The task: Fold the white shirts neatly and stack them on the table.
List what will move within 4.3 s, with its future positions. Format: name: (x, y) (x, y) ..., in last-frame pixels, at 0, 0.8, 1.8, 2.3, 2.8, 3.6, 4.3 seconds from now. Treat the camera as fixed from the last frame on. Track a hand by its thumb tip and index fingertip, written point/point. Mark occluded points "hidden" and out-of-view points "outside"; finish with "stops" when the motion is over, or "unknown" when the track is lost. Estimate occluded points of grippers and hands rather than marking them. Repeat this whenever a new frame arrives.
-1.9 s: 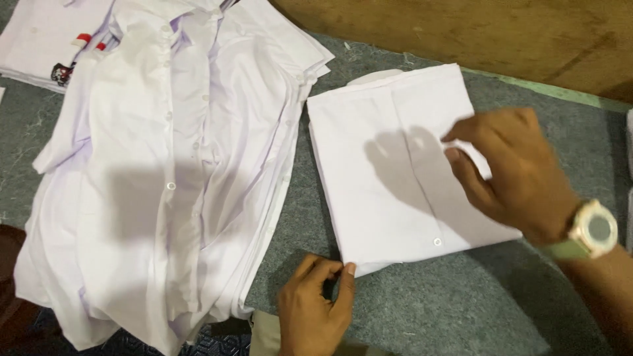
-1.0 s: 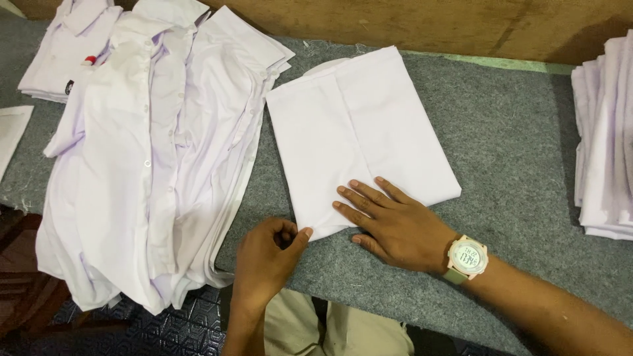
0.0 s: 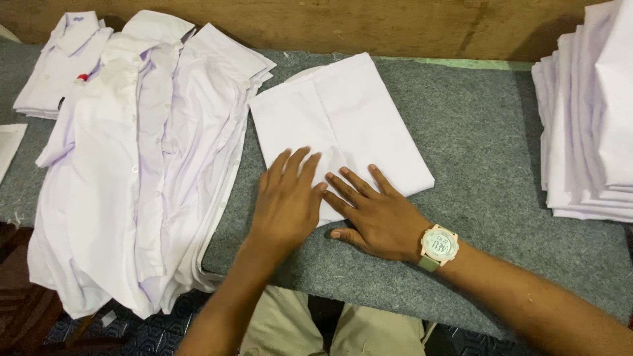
left hand: (319, 185)/(316, 155) (330, 84)/(316, 64) (343, 217)/(324, 175) (369, 151)/(357, 126) (352, 95)/(351, 67) (357, 91)/(354, 73) (294, 98)/(275, 84)
right hand: (329, 237)/(322, 195) (328, 224)/(325, 186) (340, 243)/(328, 217) (347, 225)/(340, 184) (352, 221)/(345, 176) (345, 224)/(338, 180) (339, 86)/(344, 61)

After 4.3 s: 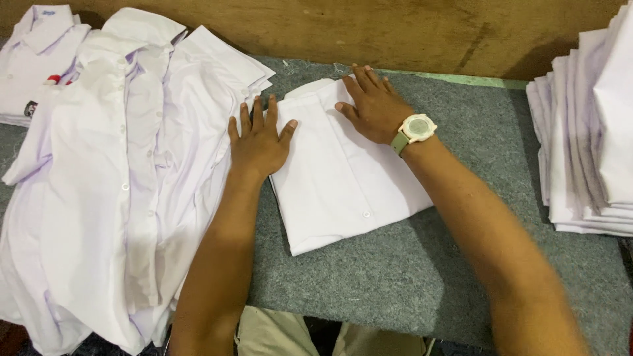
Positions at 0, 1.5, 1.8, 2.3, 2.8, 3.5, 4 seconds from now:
white collared shirt with crest patch: (346, 166) (346, 166) (346, 166) (346, 166) (361, 159) (355, 160) (353, 160)
left hand: (294, 119)/(271, 101) (347, 137)/(336, 104) (349, 137)/(336, 102) (275, 109)/(250, 76) (314, 231)/(311, 249) (310, 246)/(312, 258) (313, 245)/(309, 269)
right hand: (341, 106)/(345, 80) (308, 293)/(294, 245) (313, 299)/(293, 250) (438, 156)/(441, 165) (453, 201)/(453, 208) (444, 192)/(454, 206) (441, 196)/(453, 192)

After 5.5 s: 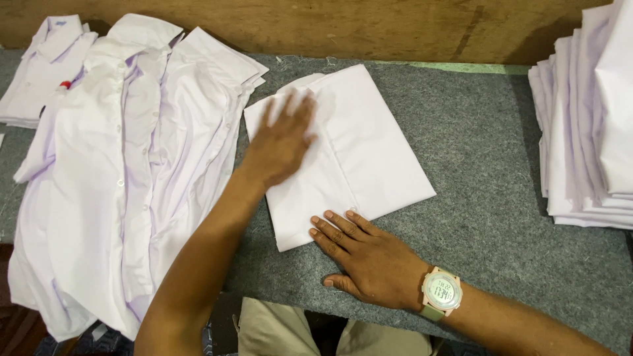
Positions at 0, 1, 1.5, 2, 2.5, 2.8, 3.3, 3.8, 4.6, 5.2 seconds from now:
left hand: (313, 135)/(313, 100) (312, 98)/(310, 91) (309, 88)/(309, 88) (314, 89)/(313, 80) (313, 89)/(315, 89) (310, 92)/(310, 97) (317, 107)/(331, 86) (339, 114)/(345, 90) (279, 147)/(270, 121) (355, 120)/(362, 95)
right hand: (323, 284)/(310, 231) (339, 243)/(332, 223) (343, 246)/(326, 215) (344, 245)/(328, 215) (345, 246)/(328, 215) (346, 245)/(328, 215) (335, 256)/(320, 212) (335, 261)/(322, 217) (335, 263)/(326, 222) (335, 259)/(321, 214)

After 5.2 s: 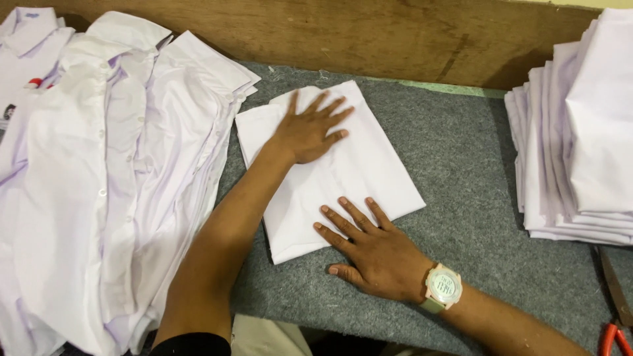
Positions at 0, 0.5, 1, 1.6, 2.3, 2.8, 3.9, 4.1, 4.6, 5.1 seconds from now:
white collared shirt with crest patch: (327, 171) (327, 171) (327, 171) (332, 167) (337, 162) (330, 165) (337, 177) (339, 175) (331, 174) (323, 173)
left hand: (348, 132)/(353, 107) (379, 145)/(387, 121) (341, 85)/(333, 46) (246, 109)/(240, 115) (254, 119)/(247, 121) (328, 194)/(331, 155) (292, 155)/(287, 126) (262, 217)/(269, 220) (284, 261)/(280, 283) (274, 260)/(277, 277)
right hand: (329, 271)/(315, 225) (328, 270)/(315, 222) (329, 271)/(315, 224) (301, 264)/(301, 236) (291, 257)/(290, 250) (290, 260)/(288, 253) (283, 278)/(289, 258) (309, 256)/(304, 249) (268, 243)/(279, 246) (211, 219)/(251, 198)

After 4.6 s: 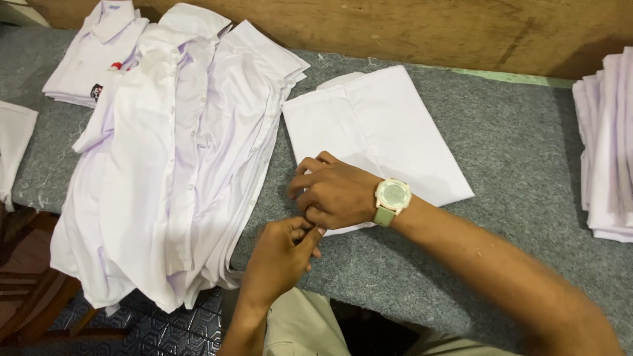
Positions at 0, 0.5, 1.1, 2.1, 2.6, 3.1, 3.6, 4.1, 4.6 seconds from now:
white collared shirt with crest patch: (374, 150) (365, 151) (362, 151) (365, 154) (374, 164) (381, 168) (371, 186) (373, 254) (397, 272)
left hand: (324, 229)/(319, 248) (314, 229)/(316, 246) (309, 233)/(310, 241) (328, 244)/(323, 219) (331, 256)/(324, 231) (320, 255)/(325, 240) (349, 316)/(354, 281) outside/(436, 352) (413, 271)/(442, 256)
right hand: (309, 212)/(318, 217) (258, 188)/(294, 173) (241, 127)/(275, 121) (477, 167)/(478, 167) (479, 200)/(487, 208) (339, 240)/(341, 245) (347, 266)/(351, 263) (370, 355)/outside outside

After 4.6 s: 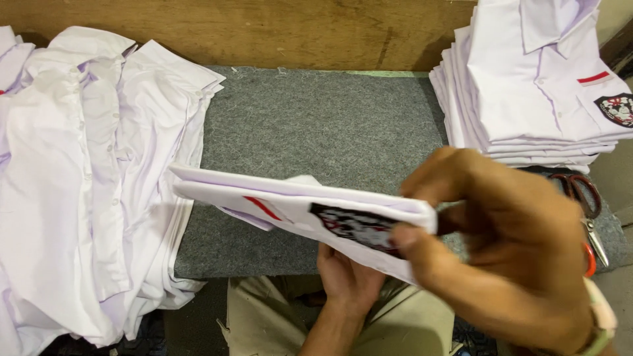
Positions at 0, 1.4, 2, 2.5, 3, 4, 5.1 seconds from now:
white collared shirt with crest patch: (312, 216) (343, 230) (339, 234) (338, 227) (352, 229) (342, 225) (343, 206)
left hand: (332, 225)/(351, 206) (274, 231)/(252, 202) (262, 225)/(245, 201) (261, 228)/(227, 196) (239, 238)/(264, 194) (276, 287)/(276, 287) (309, 246)/(319, 224)
right hand: (395, 228)/(410, 228) (451, 231)/(447, 223) (350, 156)/(365, 157) (390, 224)/(386, 205) (427, 277)/(409, 269) (406, 237)/(404, 212) (313, 265)/(343, 197)

